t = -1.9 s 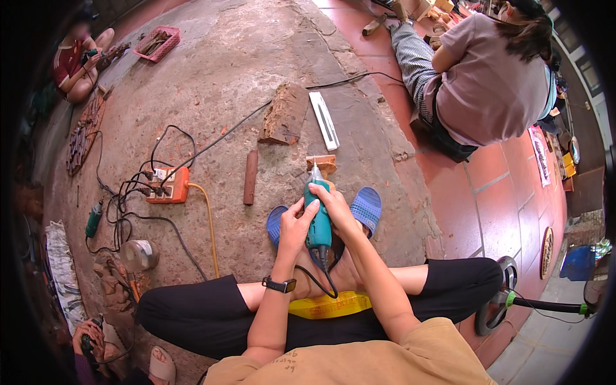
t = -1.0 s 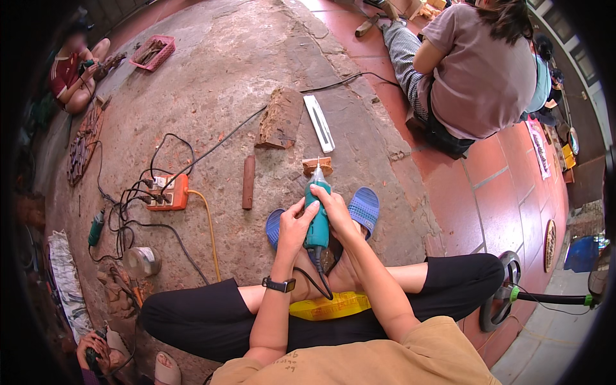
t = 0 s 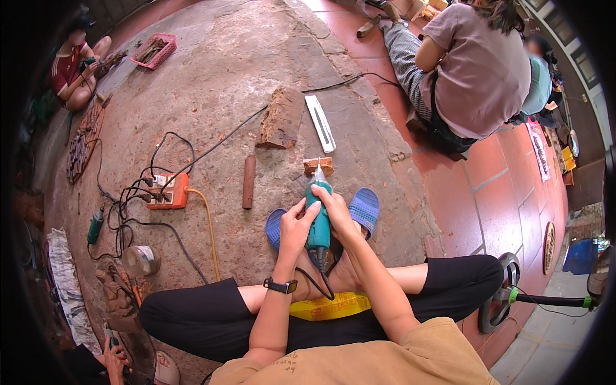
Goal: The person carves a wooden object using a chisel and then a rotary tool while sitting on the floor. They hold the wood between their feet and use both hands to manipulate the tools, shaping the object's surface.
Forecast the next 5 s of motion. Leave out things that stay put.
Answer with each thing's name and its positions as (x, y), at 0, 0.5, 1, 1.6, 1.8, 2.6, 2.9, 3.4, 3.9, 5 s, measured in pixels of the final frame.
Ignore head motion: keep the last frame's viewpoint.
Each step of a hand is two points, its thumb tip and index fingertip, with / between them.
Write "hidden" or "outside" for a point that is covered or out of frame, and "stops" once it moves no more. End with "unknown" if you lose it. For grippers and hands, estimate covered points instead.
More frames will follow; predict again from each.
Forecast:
teal rotary tool: (318, 214) (318, 214) (317, 202) (288, 195) (263, 191) (222, 195) (227, 199) (226, 193) stops
left hand: (316, 205)/(314, 197) (314, 206)/(311, 196) (309, 225)/(303, 190) (288, 233)/(280, 189) (266, 225)/(254, 187) (237, 210)/(221, 212) (240, 214)/(221, 211) (238, 207)/(219, 201) (235, 210)/(221, 201) (231, 190)/(214, 181)
right hand: (315, 186)/(311, 197) (316, 189)/(312, 198) (323, 166)/(309, 178) (295, 157)/(286, 169) (269, 152)/(260, 165) (218, 199)/(238, 188) (258, 224)/(260, 216) (263, 236)/(263, 227) (257, 268)/(267, 267) (269, 234)/(270, 229)

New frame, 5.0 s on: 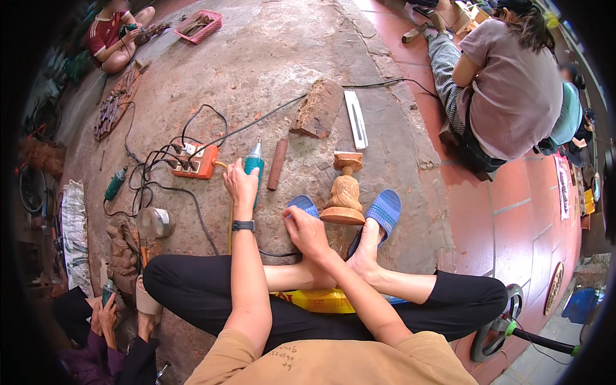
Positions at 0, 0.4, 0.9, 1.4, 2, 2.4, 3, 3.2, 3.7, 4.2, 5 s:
brown sanding stick: (277, 164) (277, 156) (317, 149) (375, 169) (353, 171) (373, 182) (351, 161) (352, 172) (363, 176) (356, 157) (347, 159)
carved wooden statue: (345, 190) (345, 190) (345, 190) (334, 201) (343, 202) (344, 188) (344, 193) (343, 192) (343, 190) (346, 192) (340, 199)
left hand: (256, 171)/(241, 159) (284, 172)/(273, 162) (323, 166)/(315, 151) (336, 179)/(335, 171) (343, 191)/(334, 176) (341, 189)/(339, 182) (342, 189)/(340, 184) (343, 188)/(340, 182) (344, 187)/(341, 180) (342, 191)/(339, 184) (337, 187)/(335, 181)
right hand: (286, 218)/(288, 213) (289, 219)/(291, 217) (336, 169)/(342, 156) (370, 183)/(374, 159) (349, 170)/(355, 148) (372, 173)/(379, 164) (348, 154)/(354, 143) (353, 165)/(359, 153) (359, 166)/(363, 155) (354, 157)/(358, 144) (345, 167)/(345, 151)

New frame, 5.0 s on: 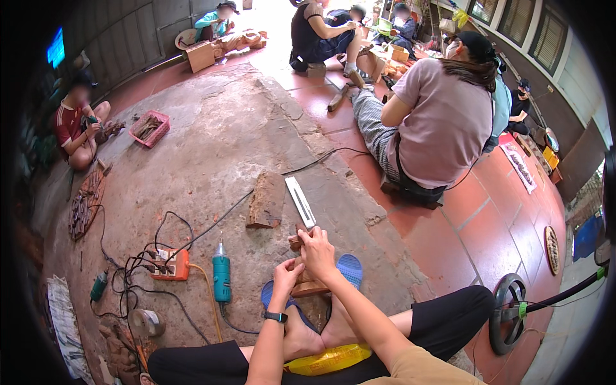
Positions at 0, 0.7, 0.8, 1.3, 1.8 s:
brown sanding stick: (303, 238) (295, 234) (294, 234) (288, 232) (284, 236)
right hand: (303, 245)/(300, 232) (300, 229)/(296, 219) (293, 232)/(288, 221) (293, 237)/(287, 224) (289, 241)/(281, 228)

